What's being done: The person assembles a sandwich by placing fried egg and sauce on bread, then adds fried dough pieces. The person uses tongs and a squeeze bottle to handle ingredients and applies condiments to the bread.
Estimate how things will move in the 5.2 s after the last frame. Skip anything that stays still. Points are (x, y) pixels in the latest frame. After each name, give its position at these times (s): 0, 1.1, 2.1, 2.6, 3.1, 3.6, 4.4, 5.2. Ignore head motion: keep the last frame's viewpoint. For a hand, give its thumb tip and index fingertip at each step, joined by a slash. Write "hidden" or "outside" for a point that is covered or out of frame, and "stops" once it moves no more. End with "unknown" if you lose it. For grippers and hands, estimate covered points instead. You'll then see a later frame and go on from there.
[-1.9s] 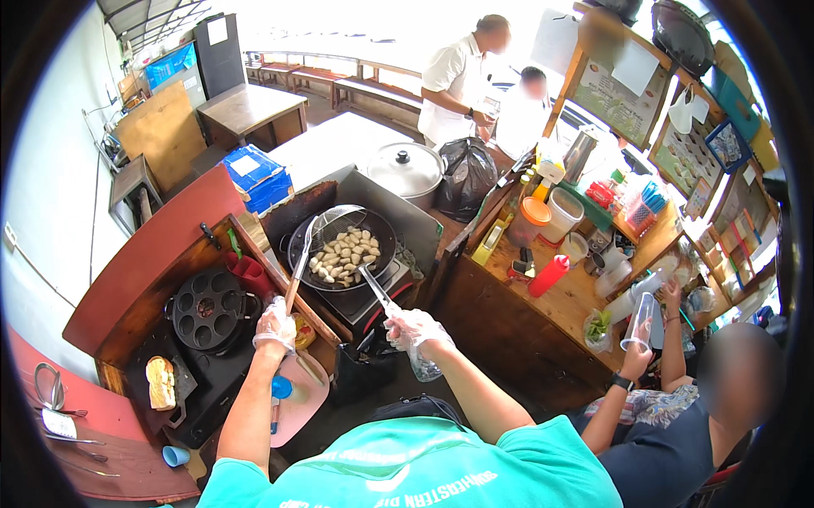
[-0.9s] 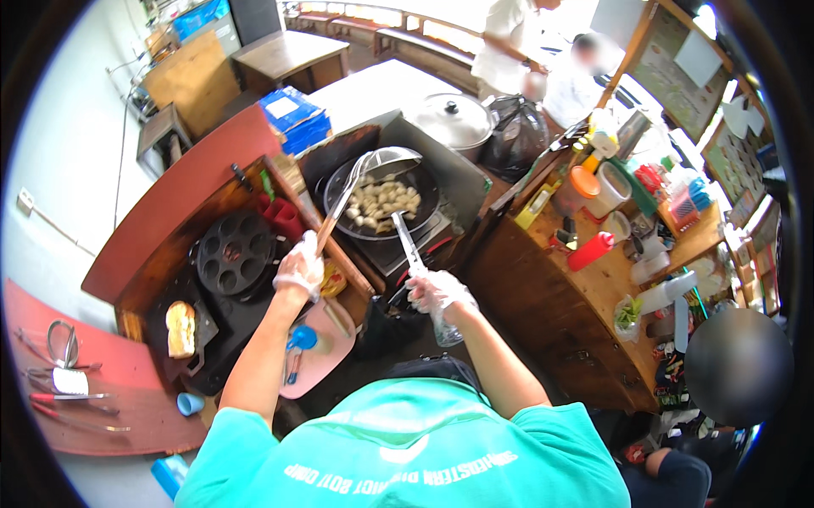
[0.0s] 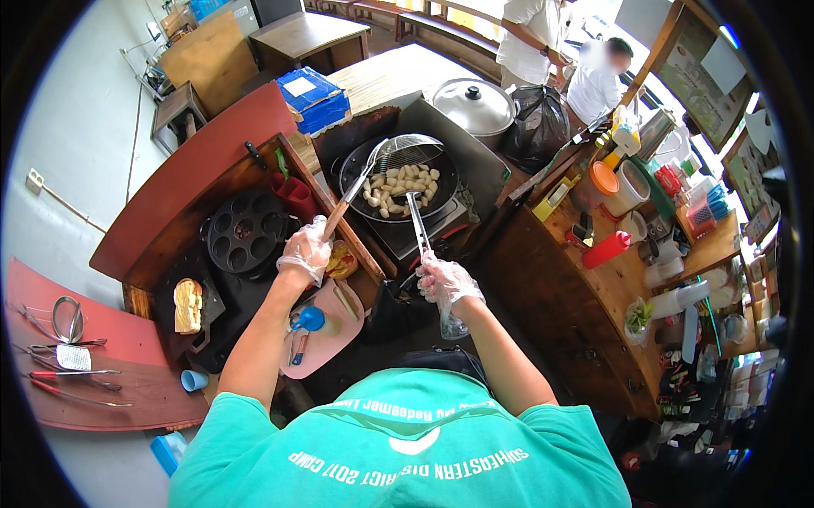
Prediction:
wire skimmer with wooden handle: (357, 185) (333, 190) (344, 199) (355, 172) (362, 181) (355, 173) (352, 178) (372, 193)
metal tongs with pink handle: (418, 226) (431, 229) (450, 228) (454, 224) (455, 228) stops
left hand: (324, 239)/(322, 223) (274, 231)/(273, 223) (298, 254)/(301, 241) (326, 223)/(323, 213) (332, 228)/(329, 220) (324, 223)/(321, 212) (325, 230)/(323, 222) (346, 247)/(346, 240)
right hand: (425, 257)/(420, 271) (451, 242)/(449, 264) (483, 249)/(478, 266) (484, 243)/(477, 261) (486, 246)/(480, 268) (486, 251)/(478, 260) (486, 249)/(479, 269) (489, 251)/(481, 270)

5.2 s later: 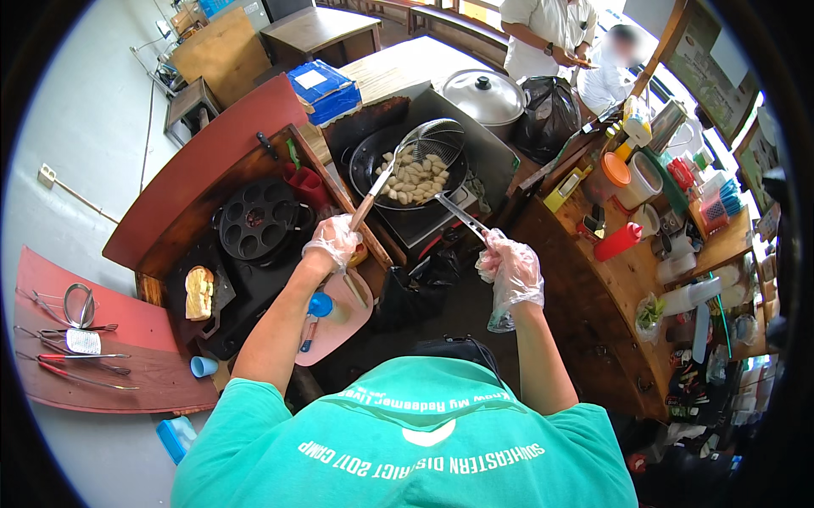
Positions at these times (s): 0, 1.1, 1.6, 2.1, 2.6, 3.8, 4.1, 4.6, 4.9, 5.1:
wire skimmer with wooden handle: (382, 180) (385, 183) (353, 158) (357, 163) (359, 168) (378, 175) (376, 179) (380, 182) (382, 178) (397, 156)
metal tongs with pink handle: (463, 217) (464, 213) (466, 213) (462, 215) (454, 217) (443, 213) (435, 212) stops
left hand: (355, 233)/(355, 227) (360, 244)/(357, 245) (334, 214)/(329, 209) (333, 216)/(330, 212) (334, 222)/(329, 217) (344, 229)/(340, 200) (337, 232)/(334, 200) (340, 245)/(331, 204) (347, 250)/(329, 198) (349, 255)/(316, 198)
right hand: (496, 237)/(489, 256) (494, 236)/(486, 248) (493, 238)/(486, 249) (487, 236)/(481, 251) (476, 239)/(467, 256) (465, 237)/(459, 249) (449, 242)/(447, 254) (452, 248)/(445, 252) (450, 252)/(449, 253) (458, 270)/(457, 266)

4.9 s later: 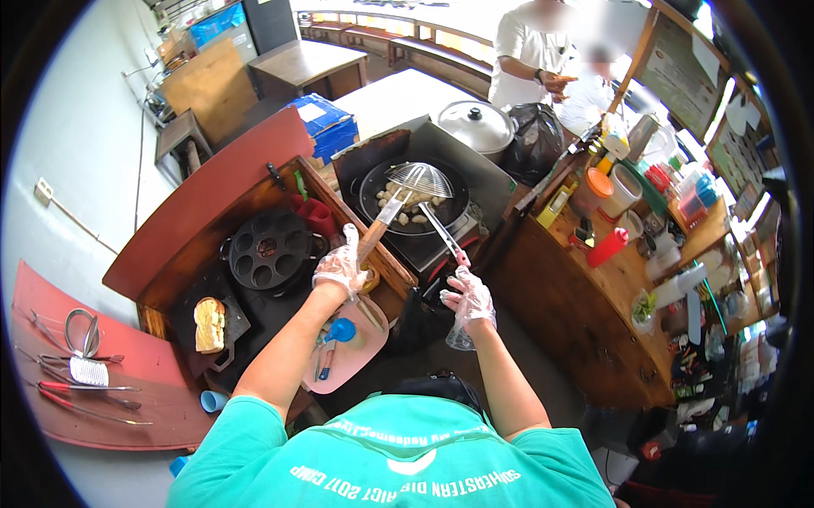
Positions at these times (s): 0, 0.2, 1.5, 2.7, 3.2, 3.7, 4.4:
wooden drawer: (636, 368) (636, 368) (662, 373) (651, 392) (655, 389) (662, 377) (662, 377)
left hand: (368, 274)/(348, 226) (372, 278)/(336, 226) (610, 358)/(605, 353) (608, 358)/(604, 354) (616, 360)/(613, 350) (611, 365)/(610, 363) (650, 352)/(652, 349)
right hand: (464, 270)/(460, 272) (471, 286)/(467, 284) (616, 396)/(619, 395) (595, 425)/(599, 423) (598, 424)/(603, 422) (601, 425)/(609, 423) (623, 388)/(626, 390)

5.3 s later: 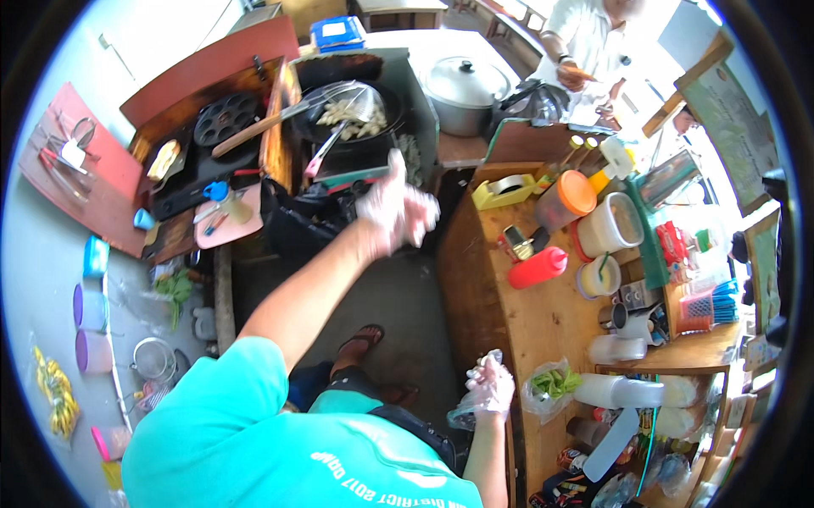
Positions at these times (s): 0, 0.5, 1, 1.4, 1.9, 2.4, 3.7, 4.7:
banknote: (580, 75) (580, 75) (580, 75) (580, 75) (571, 100) (563, 103) (644, 317) (493, 435)
left hand: (396, 160)/(427, 215) (375, 176)/(392, 207) (365, 192)/(357, 202) (364, 205)/(355, 204) (366, 247)/(359, 244) (362, 247)/(354, 244) (391, 289)/(388, 283) (346, 310)/(343, 305)
right hand: (489, 357)/(486, 361) (507, 370)/(500, 372) (560, 283)/(550, 285) (610, 138)/(598, 138) (590, 102)/(586, 104) (579, 95)/(578, 96) (651, 318)/(655, 310) (488, 469)/(480, 458)

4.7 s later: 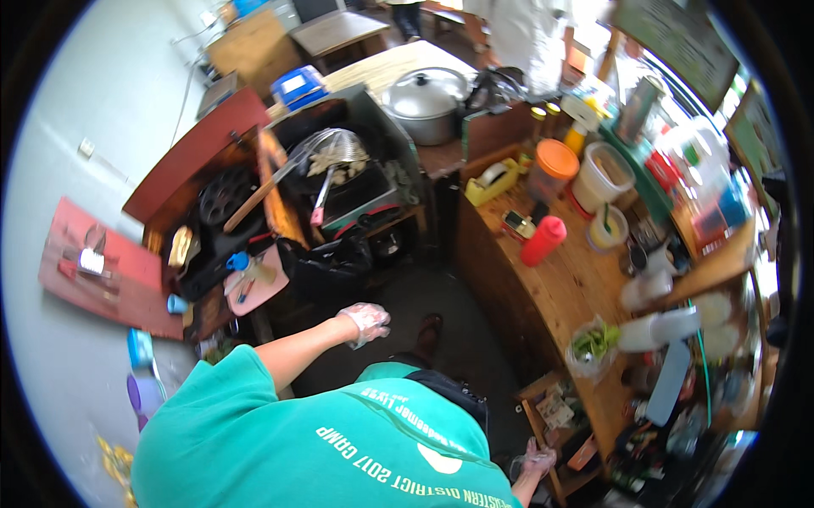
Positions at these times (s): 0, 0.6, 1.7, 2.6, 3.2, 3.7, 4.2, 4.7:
metal tongs with pink handle: (323, 193) (323, 193) (318, 180) (347, 179) (350, 178) (346, 184) (356, 193) (364, 193)
left hand: (384, 334)/(380, 330) (242, 233)/(233, 217) (228, 205)/(230, 196) (250, 227)/(248, 224) (244, 228)/(245, 218) (267, 220)/(263, 215) (268, 220)/(267, 218) (258, 218)/(258, 206)
right hand: (558, 445)/(549, 437) (473, 353)/(470, 353) (326, 189)/(325, 206) (350, 187)/(354, 203) (353, 185)/(356, 198) (347, 191)/(346, 205) (381, 199)/(368, 221) (382, 226)/(375, 230)

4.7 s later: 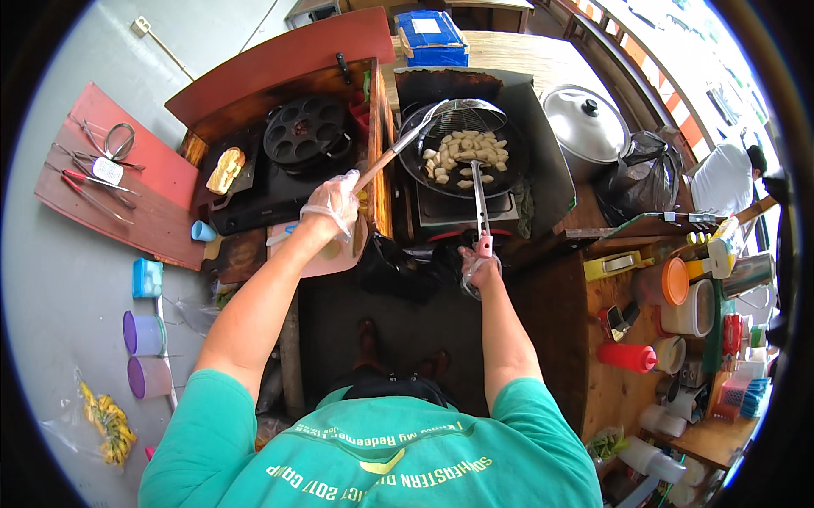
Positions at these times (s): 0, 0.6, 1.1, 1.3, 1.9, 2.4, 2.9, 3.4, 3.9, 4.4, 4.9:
wire skimmer with wooden handle: (406, 140) (402, 144) (412, 138) (424, 135) (413, 145) (398, 154) stops
metal tongs with red handle: (95, 192) (95, 192) (95, 192) (95, 192) (95, 192) (95, 192) (97, 191) (135, 186) (199, 222) (221, 188) (195, 170)
toasted sandwich: (225, 170) (225, 170) (225, 170) (225, 170) (225, 170) (225, 170) (225, 170) (225, 170) (225, 170) (228, 166) (203, 150)
left hand: (350, 194)/(354, 175) (344, 199)/(350, 174) (342, 192)/(357, 163) (347, 177)/(368, 150) (347, 182)/(359, 158) (302, 199)/(288, 149) (90, 185)/(89, 182) (112, 184)/(112, 175) (189, 244)/(191, 247) (213, 204)/(219, 203) (189, 188)/(190, 188)
right hand: (479, 242)/(470, 243) (482, 235)/(482, 234) (498, 233)/(483, 238) (504, 220)/(482, 236) (474, 231)/(460, 240) (481, 236)/(479, 232) (493, 265)/(479, 280) (433, 309)/(435, 322) (443, 369)/(451, 377) (443, 380)/(439, 392) (440, 380)/(437, 391)

